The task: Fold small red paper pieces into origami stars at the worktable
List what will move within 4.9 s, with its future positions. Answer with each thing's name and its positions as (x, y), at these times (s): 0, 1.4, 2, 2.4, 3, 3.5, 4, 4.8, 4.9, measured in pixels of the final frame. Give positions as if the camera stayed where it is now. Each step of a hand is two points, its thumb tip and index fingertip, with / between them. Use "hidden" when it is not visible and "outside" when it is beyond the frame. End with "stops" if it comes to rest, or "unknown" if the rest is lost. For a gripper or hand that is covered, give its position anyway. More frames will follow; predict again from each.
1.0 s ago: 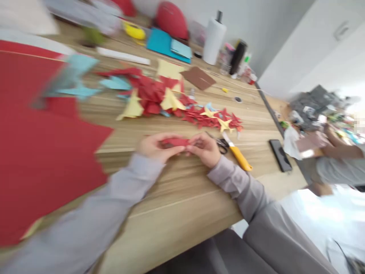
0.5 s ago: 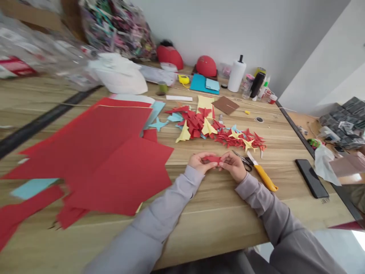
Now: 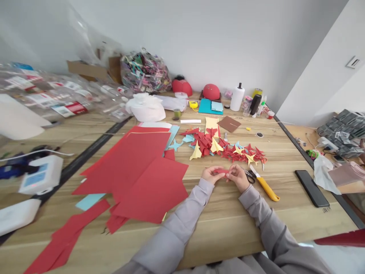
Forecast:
left hand: (226, 174)/(223, 168) (219, 166)/(219, 160) (218, 166)/(213, 162) (216, 164)/(213, 160) (224, 172)/(219, 163) (222, 171)/(217, 163) (222, 169)/(219, 163) (222, 168)/(220, 167) (222, 168)/(220, 167)
right hand: (226, 175)/(231, 170) (225, 171)/(224, 174) (227, 170)/(226, 172) (228, 170)/(226, 172) (226, 172)/(225, 173) (225, 175)/(225, 173) (225, 177)/(226, 164) (227, 172)/(231, 160) (227, 171)/(231, 162)

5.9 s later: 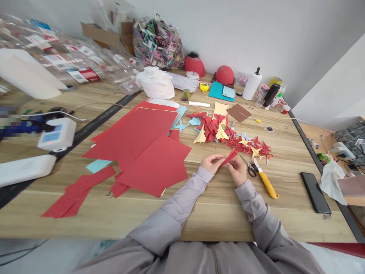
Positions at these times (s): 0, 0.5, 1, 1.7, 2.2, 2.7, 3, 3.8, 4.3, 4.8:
folded red paper airplane: (229, 158) (234, 160) (241, 158) (231, 167) (225, 175) (224, 175) (230, 169) (239, 163) (237, 162) (230, 159)
left hand: (225, 160)/(225, 158) (228, 164)/(227, 161) (227, 161)/(226, 160) (226, 161)/(225, 155) (228, 168)/(231, 161) (229, 169)/(229, 167) (223, 157)/(224, 156) (222, 155)/(222, 155) (226, 161)/(225, 159) (221, 154)/(218, 153)
right hand: (227, 163)/(227, 162) (228, 164)/(230, 161) (238, 162)/(238, 164) (234, 173)/(229, 168) (229, 179)/(226, 176) (228, 179)/(226, 178) (232, 174)/(228, 171) (237, 170)/(237, 167) (232, 165)/(234, 161) (231, 163)/(235, 161)

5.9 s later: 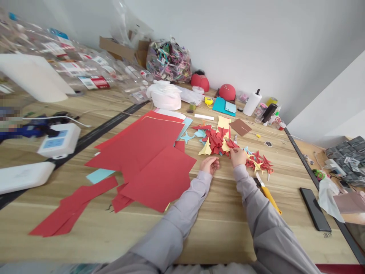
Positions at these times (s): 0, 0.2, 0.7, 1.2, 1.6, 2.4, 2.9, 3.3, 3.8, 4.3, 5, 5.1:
small red paper rectangle: hidden hidden hidden hidden hidden (225, 183) (223, 179) (228, 183) (221, 178) (224, 176) stops
left hand: (217, 158)/(217, 159) (217, 158)/(218, 159) (223, 161)/(220, 162) (192, 192)/(191, 176) (184, 191)/(184, 191) (219, 193)/(223, 191) (220, 190)/(224, 188) (215, 183)/(219, 184) (215, 185)/(217, 187) (213, 181)/(217, 180) (214, 182)/(219, 175) (218, 189)/(223, 182)
right hand: (232, 149)/(231, 150) (233, 153)/(233, 153) (235, 177)/(233, 178) (232, 177)/(230, 178) (233, 178)/(230, 178) (236, 184)/(229, 181) (232, 191)/(227, 184) (238, 186)/(233, 182) (234, 188)/(229, 185) (237, 185)/(233, 184) (232, 182)/(232, 183) (233, 182)/(232, 182)

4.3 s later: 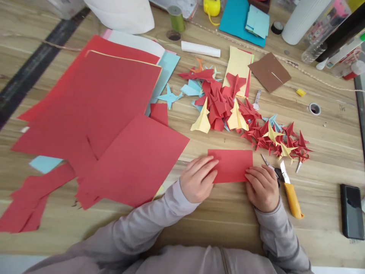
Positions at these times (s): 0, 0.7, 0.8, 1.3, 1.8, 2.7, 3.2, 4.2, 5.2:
left hand: (212, 176)/(218, 173) (214, 178)/(221, 171) (220, 188)/(228, 181) (226, 195)/(227, 177) stops
right hand: (249, 179)/(244, 178) (243, 175)/(242, 177) (243, 175)/(243, 175) (244, 176)/(240, 172) (243, 175)/(237, 169) stops

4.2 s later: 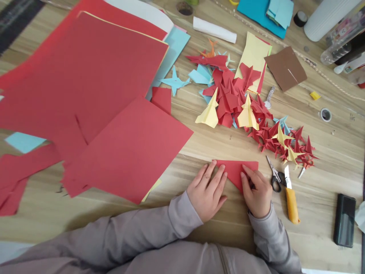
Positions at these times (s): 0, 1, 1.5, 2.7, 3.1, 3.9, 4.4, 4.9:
left hand: (227, 195)/(228, 174) (226, 195)/(228, 175) (227, 195)/(228, 175) (228, 196)/(228, 174) (228, 195)/(229, 175) (226, 192)/(224, 170) (226, 190)/(224, 167) (228, 190)/(226, 166)

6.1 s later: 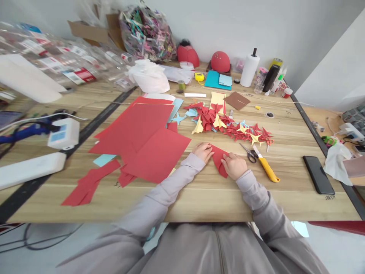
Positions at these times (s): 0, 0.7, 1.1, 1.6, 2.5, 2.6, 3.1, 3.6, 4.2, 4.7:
small red paper rectangle: (220, 158) (220, 160) (220, 160) (220, 159) (217, 154) (218, 153) (215, 154) stops
left hand: (214, 152)/(214, 150) (216, 156)/(213, 150) (219, 170)/(212, 148) (221, 168)/(214, 153) (213, 159)/(215, 153) (213, 160)/(216, 150) (212, 161)/(212, 150) (212, 158)/(212, 154) stops
right hand: (222, 160)/(223, 156) (224, 160)/(225, 155) (225, 160)/(224, 155) (224, 160)/(225, 156) (214, 166)/(213, 157) (214, 166)/(213, 157) (214, 166)/(213, 155) stops

